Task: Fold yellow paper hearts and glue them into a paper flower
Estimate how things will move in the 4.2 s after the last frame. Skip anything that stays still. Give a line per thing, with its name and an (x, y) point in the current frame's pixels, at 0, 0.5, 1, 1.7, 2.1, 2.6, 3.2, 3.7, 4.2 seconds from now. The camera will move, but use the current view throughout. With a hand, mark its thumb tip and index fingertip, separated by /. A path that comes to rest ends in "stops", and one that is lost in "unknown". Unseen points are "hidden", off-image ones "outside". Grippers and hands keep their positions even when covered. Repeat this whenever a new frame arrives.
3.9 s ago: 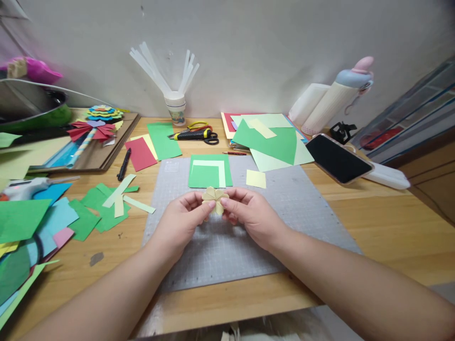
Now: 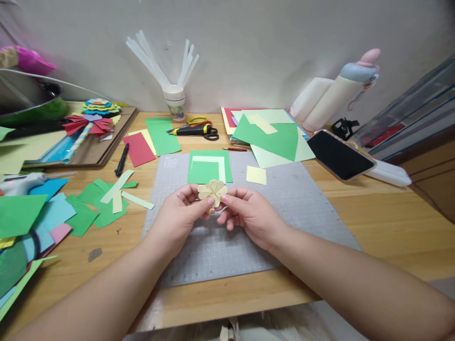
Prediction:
left hand: (221, 198)/(213, 196) (221, 198)/(212, 194) (222, 200)/(211, 194) (221, 200)/(212, 192) (224, 201)/(211, 193) (215, 191)/(209, 194) stops

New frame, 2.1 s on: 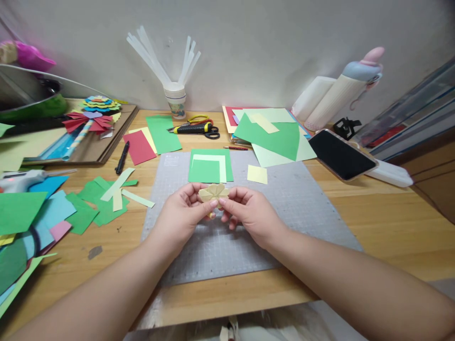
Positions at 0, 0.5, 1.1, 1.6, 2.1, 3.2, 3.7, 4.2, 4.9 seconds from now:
yellow paper flower: (213, 194) (219, 194) (217, 197) (216, 199) (217, 199) (217, 199) (217, 201) (220, 199) (229, 188)
left hand: (225, 200)/(212, 191) (216, 189)/(210, 193) (216, 190)/(211, 194) (214, 189)/(210, 196) (217, 191)/(211, 197) (223, 197)/(215, 202) (223, 199)/(215, 206) (218, 195)/(210, 199) (214, 192)/(207, 198)
right hand: (215, 199)/(222, 204) (217, 199)/(219, 201) (218, 196)/(223, 200) (218, 198)/(223, 202) (218, 198)/(223, 202) (217, 198)/(223, 202) (216, 202)/(219, 205) (218, 198)/(220, 202) (226, 186)/(228, 194)

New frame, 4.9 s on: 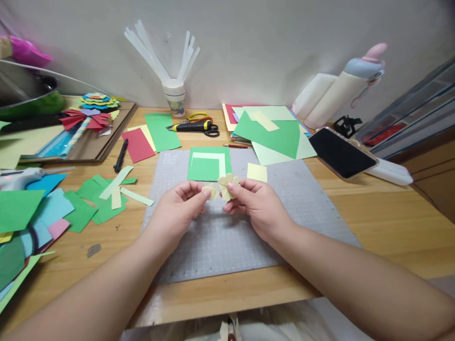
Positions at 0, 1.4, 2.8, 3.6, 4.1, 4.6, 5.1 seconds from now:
yellow paper flower: (228, 186) (223, 193) (225, 191) (225, 191) (223, 193) stops
left hand: (213, 190)/(206, 196) (218, 191)/(209, 195) (223, 196)/(215, 199) (223, 196)/(214, 200) (219, 191)/(211, 197) stops
right hand: (226, 184)/(228, 192) (222, 190)/(222, 196) stops

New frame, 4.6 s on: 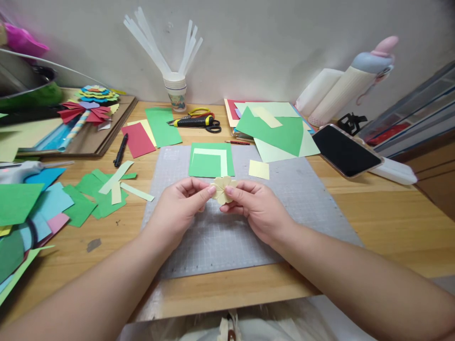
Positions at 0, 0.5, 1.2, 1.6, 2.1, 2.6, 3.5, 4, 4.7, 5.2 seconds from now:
left hand: (220, 186)/(211, 193) (220, 188)/(211, 195) (227, 194)/(215, 197) (221, 188)/(211, 191) (223, 188)/(215, 183) (222, 188)/(214, 198) (223, 192)/(216, 198) (223, 198)/(211, 206) (221, 188)/(208, 202) (222, 190)/(211, 202)
right hand: (224, 187)/(225, 194) (223, 188)/(223, 193) (219, 191)/(221, 196) (220, 191)/(216, 189) (218, 194)/(224, 198) (219, 193)/(224, 197) (221, 191)/(227, 198) (222, 186)/(224, 188) (222, 188)/(228, 198) (222, 188)/(228, 199)

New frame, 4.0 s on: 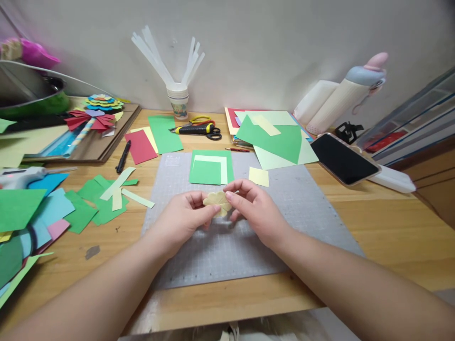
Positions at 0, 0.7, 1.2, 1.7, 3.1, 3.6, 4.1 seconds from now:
yellow paper flower: (218, 203) (217, 198) (216, 199) (217, 199) (221, 199) (222, 199) (224, 195)
left hand: (224, 206)/(212, 214) (222, 196)/(209, 210) (222, 198)/(212, 209) (225, 199)/(217, 206) (222, 198)/(210, 201) (223, 198)/(210, 201) (227, 203)/(220, 207)
right hand: (223, 194)/(225, 195) (222, 196)/(228, 205) (223, 197)/(229, 207) (217, 204)/(224, 210) (217, 201)/(218, 205) (218, 202)/(221, 202) (223, 198)/(224, 195)

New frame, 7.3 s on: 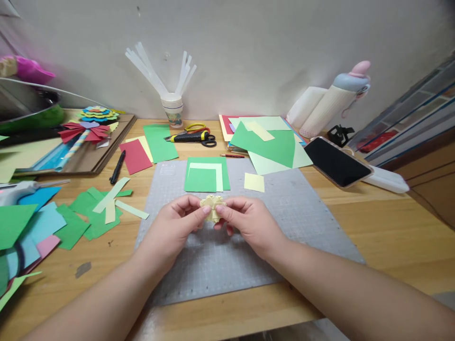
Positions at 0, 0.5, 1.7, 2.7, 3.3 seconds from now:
yellow paper flower: (213, 207) (214, 208) (216, 209) (217, 211) (222, 224)
left hand: (213, 206)/(204, 213) (213, 205)/(206, 213) (217, 207)/(206, 215) (225, 229)/(219, 191) (201, 217)/(218, 223)
right hand: (212, 208)/(211, 214) (212, 209)/(212, 217) (212, 210)/(215, 216) (215, 210)/(212, 214) (215, 219)/(214, 224)

